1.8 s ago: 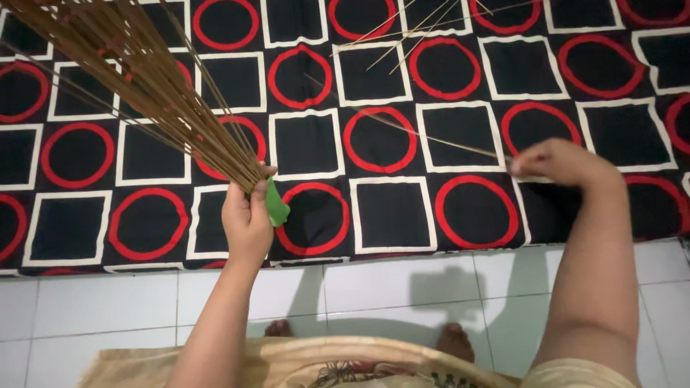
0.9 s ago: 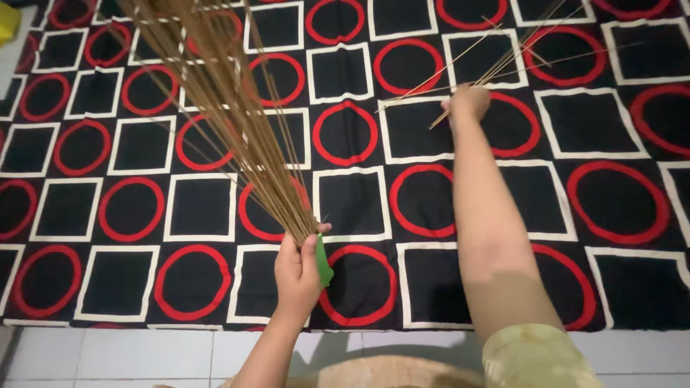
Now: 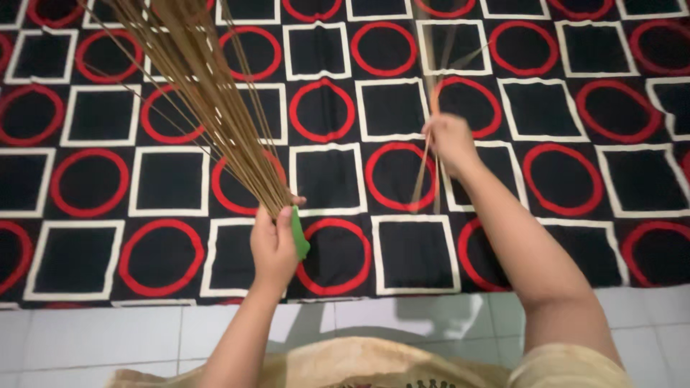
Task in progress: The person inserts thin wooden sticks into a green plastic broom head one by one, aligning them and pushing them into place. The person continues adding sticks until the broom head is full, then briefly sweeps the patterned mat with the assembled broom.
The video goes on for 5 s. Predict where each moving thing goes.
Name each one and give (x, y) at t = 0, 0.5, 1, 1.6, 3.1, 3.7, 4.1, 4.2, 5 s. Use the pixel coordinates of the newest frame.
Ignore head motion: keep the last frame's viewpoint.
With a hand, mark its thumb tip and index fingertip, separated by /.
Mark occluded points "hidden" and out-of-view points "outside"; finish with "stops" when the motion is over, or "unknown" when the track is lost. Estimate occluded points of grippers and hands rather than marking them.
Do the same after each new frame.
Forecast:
stick broom with green plastic handle: (237, 145) (228, 173) (249, 170) (231, 181) (216, 182) (217, 173) (233, 151) (239, 152) (288, 158)
small bunch of thin wooden sticks: (434, 92) (525, 124) (387, 116) (548, 136) (552, 138) (488, 97) (527, 51) (499, 51) (407, 105)
left hand: (285, 208)/(291, 195) (282, 220)/(284, 202) (288, 216)/(292, 199) (279, 218)/(281, 202) (280, 223)/(281, 206) (276, 215)/(278, 201) (286, 211)/(291, 199) (288, 211)/(293, 198) (313, 207)/(316, 187)
right hand: (433, 123)/(424, 134) (502, 138)/(484, 135) (407, 164)/(410, 165) (506, 112)/(506, 121) (497, 129)/(478, 129) (444, 128)/(443, 122) (485, 84)/(478, 82) (478, 76)/(473, 79) (412, 129)/(398, 140)

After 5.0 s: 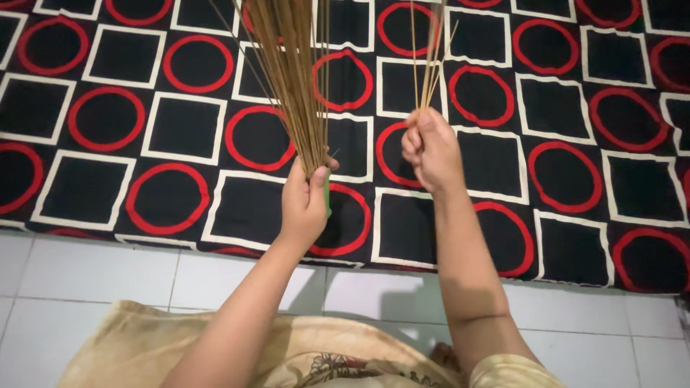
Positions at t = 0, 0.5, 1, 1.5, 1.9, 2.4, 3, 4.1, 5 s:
stick broom with green plastic handle: (304, 116) (304, 119) (302, 120) (293, 128) (295, 130) (291, 134) (311, 134) (355, 135) (347, 125)
small bunch of thin wooden sticks: (429, 67) (478, 74) (453, 80) (411, 101) (390, 102) (385, 124) (484, 148) (484, 207) (424, 112)
left hand: (321, 168)/(326, 150) (325, 164)/(322, 147) (312, 163)/(326, 144) (308, 169)/(320, 149) (312, 172)/(318, 143) (312, 164)/(319, 151) (324, 163)/(320, 143) (346, 174)/(354, 142) (331, 160)/(352, 143)
right hand: (427, 108)/(412, 118) (422, 125)/(406, 135) (395, 146)/(393, 148) (375, 172)/(363, 163) (335, 177)/(334, 180) (350, 197)/(348, 202) (410, 190)/(399, 195) (369, 201)/(371, 196) (360, 171)/(356, 167)

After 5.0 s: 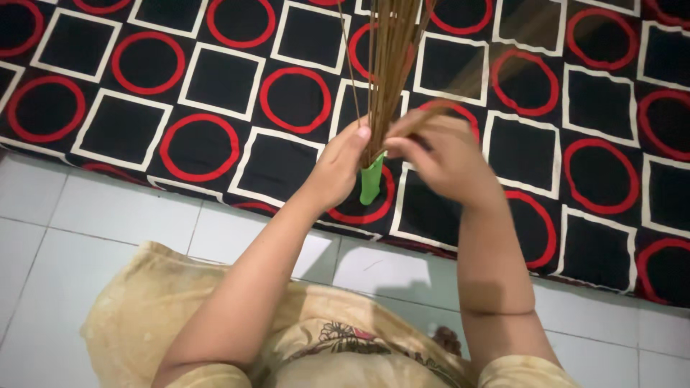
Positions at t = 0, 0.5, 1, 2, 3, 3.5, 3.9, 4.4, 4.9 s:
stick broom with green plastic handle: (385, 95) (380, 100) (373, 98) (375, 98) (363, 98) (371, 95) (370, 99) (393, 96) (403, 96)
small bunch of thin wooden sticks: (469, 86) (544, 131) (531, 195) (526, 104) (452, 84) (419, 73) (424, 94) (457, 81) (490, 88)
left hand: (364, 128)/(386, 115) (387, 142)/(389, 128) (385, 135)/(380, 131) (382, 135)/(378, 138) (378, 138)/(370, 139) (381, 136)/(382, 134) (382, 137)/(380, 138) (394, 139)/(394, 136) (398, 144)/(401, 142)
right hand: (394, 140)/(391, 136) (460, 146)/(463, 146) (431, 162)/(433, 158) (426, 136)/(417, 142) (394, 135)/(391, 133) (388, 145)/(393, 138) (392, 150)/(389, 144) (402, 146)/(399, 136) (412, 148)/(409, 143)

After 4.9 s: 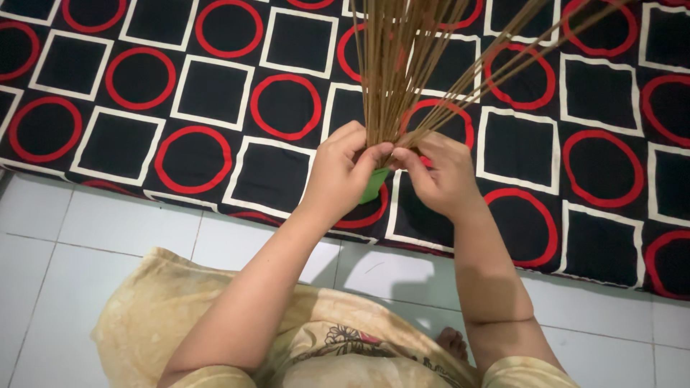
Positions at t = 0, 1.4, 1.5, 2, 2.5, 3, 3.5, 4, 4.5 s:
stick broom with green plastic handle: (387, 99) (363, 87) (365, 92) (367, 96) (365, 101) (380, 97) (378, 92) (379, 92) (382, 98)
small bunch of thin wooden sticks: (474, 86) (426, 69) (425, 70) (526, 116) (536, 216) (508, 237) (529, 230) (525, 137) (513, 118)
left hand: (384, 149)/(388, 146) (376, 133)/(384, 114) (379, 134)/(387, 117) (383, 139)/(386, 129) (379, 142)/(386, 123) (392, 137)/(397, 137) (387, 130)/(393, 120) (384, 135)/(391, 127) (386, 139)/(392, 135)
right hand: (399, 151)/(397, 146) (382, 161)/(377, 153) (383, 163)/(378, 156) (431, 143)/(428, 149) (472, 195)/(470, 180) (427, 183)/(426, 177) (455, 192)/(457, 177) (412, 146)/(405, 154) (395, 151)/(399, 153)

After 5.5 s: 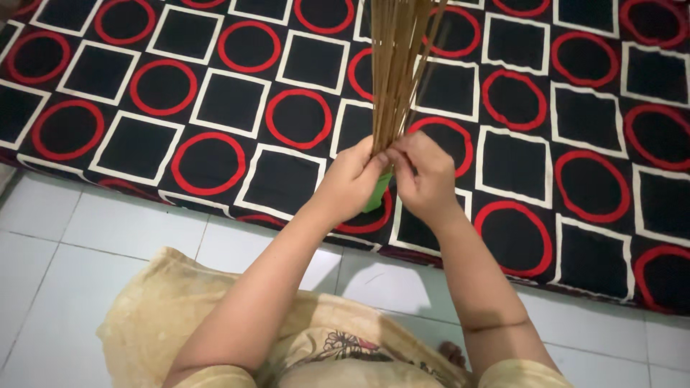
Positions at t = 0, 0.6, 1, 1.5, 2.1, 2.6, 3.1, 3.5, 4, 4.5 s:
stick broom with green plastic handle: (390, 102) (382, 111) (364, 102) (381, 114) (387, 119) (404, 126) (414, 130) (422, 129) (465, 144) (348, 109)
small bunch of thin wooden sticks: (418, 75) (408, 89) (421, 92) (438, 95) (429, 99) (508, 128) (510, 151) (534, 151) (519, 132) (509, 118)
left hand: (384, 155)/(397, 139) (378, 151)/(377, 148) (367, 137)/(370, 142) (379, 160)/(387, 150) (382, 164)/(382, 154) (385, 176)/(391, 169) (377, 187)/(389, 182) (381, 185)/(389, 180) (388, 198)/(399, 193) (361, 137)/(359, 119)
right hand: (394, 150)/(395, 146) (399, 153)/(397, 151) (394, 151)/(389, 148) (406, 145)/(406, 144) (398, 167)/(396, 165) (447, 156)/(447, 161) (419, 197)/(413, 187) (482, 153)/(478, 157) (510, 118)/(515, 118) (457, 133)/(455, 131)

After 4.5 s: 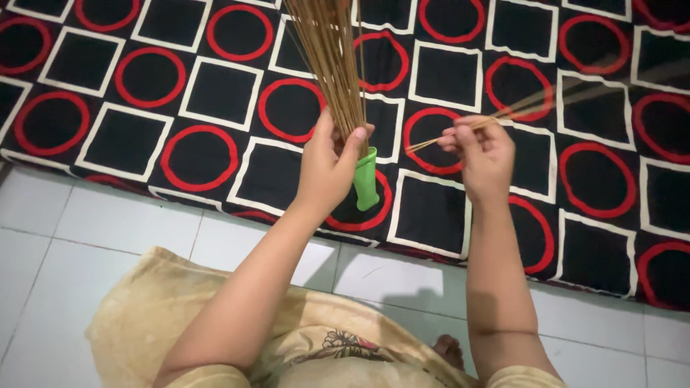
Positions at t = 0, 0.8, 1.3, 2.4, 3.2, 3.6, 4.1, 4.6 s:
stick broom with green plastic handle: (345, 99) (355, 100) (352, 99) (350, 83) (365, 95) (359, 94) (361, 90) (448, 53)
small bunch of thin wooden sticks: (517, 108) (477, 81) (417, 63) (383, 97) hidden hidden hidden hidden
left hand: (359, 130)/(357, 110) (359, 118)/(356, 134) (357, 123)/(359, 112) (352, 111)/(358, 117) (363, 121)/(369, 124) (359, 119)/(363, 131) (357, 114)/(369, 109) (342, 115)/(346, 97)
right hand: (461, 124)/(459, 121) (378, 137)/(381, 139) (377, 125)/(376, 129) (363, 145)/(363, 144) (376, 134)/(376, 131) (369, 136)/(373, 134) (371, 136)/(379, 119) (432, 82)/(455, 38)

